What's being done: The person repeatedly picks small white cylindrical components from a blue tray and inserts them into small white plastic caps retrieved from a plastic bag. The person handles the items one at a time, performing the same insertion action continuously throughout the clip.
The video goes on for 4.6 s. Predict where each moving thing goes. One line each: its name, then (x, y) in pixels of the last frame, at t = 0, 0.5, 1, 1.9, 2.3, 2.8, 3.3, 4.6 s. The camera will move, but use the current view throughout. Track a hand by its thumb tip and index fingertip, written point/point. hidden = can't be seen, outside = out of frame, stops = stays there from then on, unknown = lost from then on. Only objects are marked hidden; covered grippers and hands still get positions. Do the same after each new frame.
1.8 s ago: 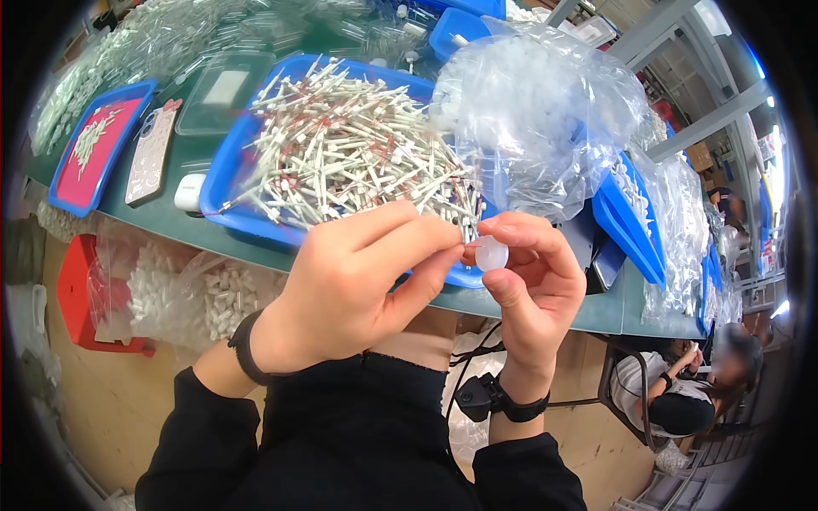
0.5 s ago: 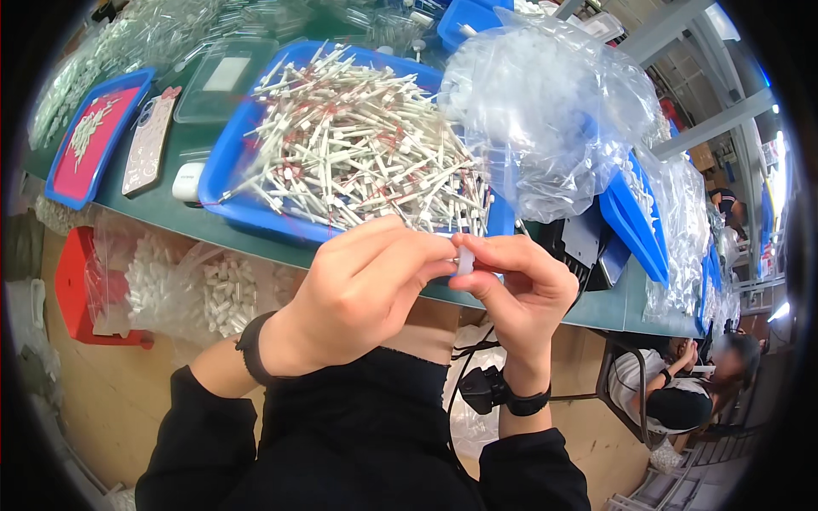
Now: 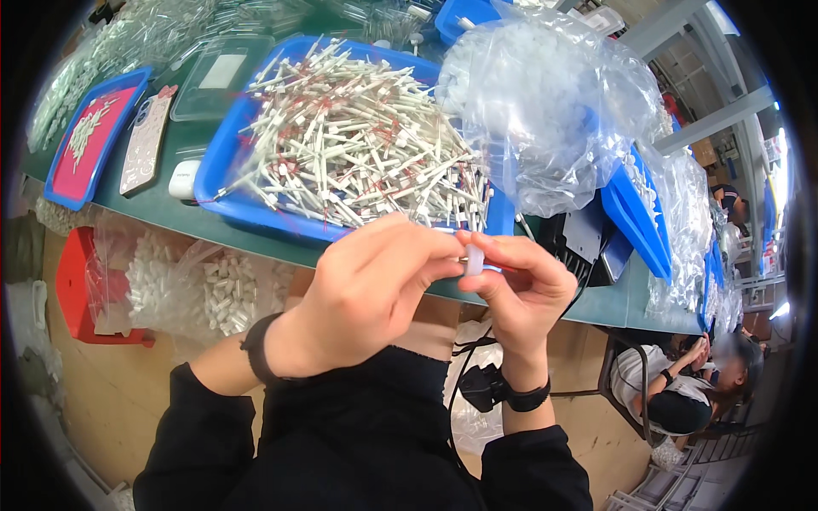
left hand: (443, 257)/(450, 251) (431, 258)/(444, 251) (413, 265)/(446, 256) (381, 187)/(395, 164) (369, 164)/(380, 153) (370, 160)/(392, 136) (351, 138)/(372, 92) (441, 230)/(446, 221)
right hand: (456, 277)/(471, 241) (458, 276)/(470, 239) (451, 283)/(463, 251) (674, 176)/(682, 172) (557, 104)/(553, 94) (548, 118)/(548, 106) (571, 110)/(572, 93) (474, 251)/(489, 202)

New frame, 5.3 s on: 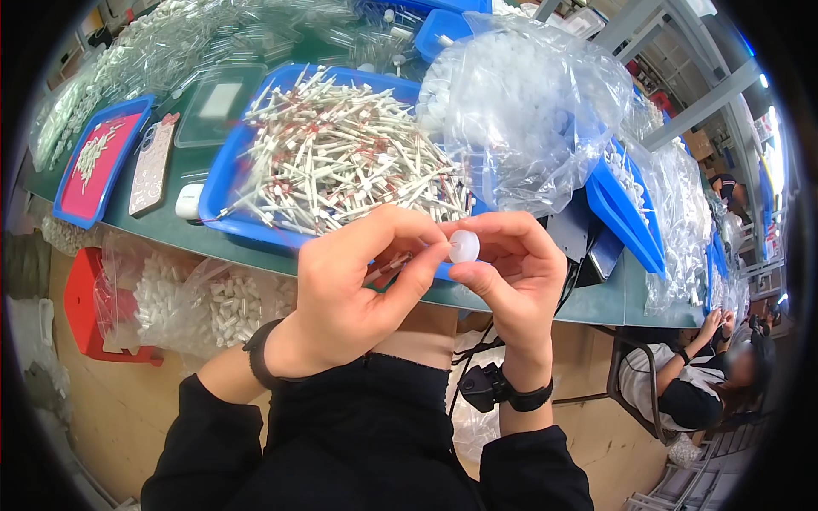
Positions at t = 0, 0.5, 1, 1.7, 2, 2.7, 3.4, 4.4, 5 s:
small translucent white plastic cap: (464, 247) (461, 252) (452, 256) (452, 258) (454, 256) (444, 259) (447, 268) (447, 273) (451, 261)
thin white cylindrical component with wires: (385, 268) (389, 274) (389, 267) hidden hidden (377, 269) hidden (435, 271) (437, 263)
left hand: (435, 249)/(434, 236) (435, 259)/(436, 247) (430, 255)/(432, 246) (418, 263)/(431, 250) (414, 266)/(430, 251) (411, 269)/(414, 256) (412, 271)/(424, 259) (405, 271)/(425, 258) (413, 269)/(427, 253)
right hand: (449, 269)/(461, 222) (446, 276)/(460, 228) (439, 274)/(454, 233) (436, 277)/(453, 239) (438, 272)/(458, 236) (431, 278)/(448, 240) (432, 289)/(448, 250) (439, 287)/(452, 257) (443, 279)/(457, 244)

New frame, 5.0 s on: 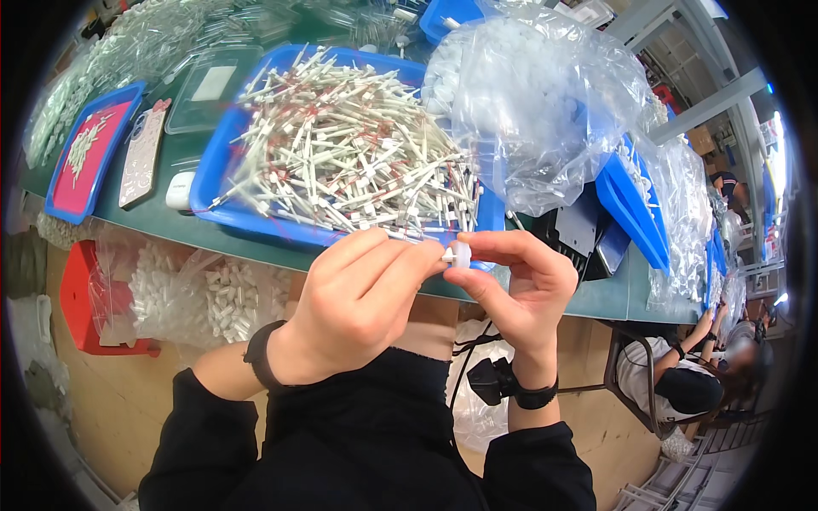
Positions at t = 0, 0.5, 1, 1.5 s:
left hand: (420, 262)/(435, 246) (354, 198)/(370, 176) (345, 198)/(389, 160) (314, 163)/(339, 138)
right hand: (450, 273)/(467, 236) (658, 178)/(669, 181) (537, 107)/(534, 105) (541, 110)/(543, 95)

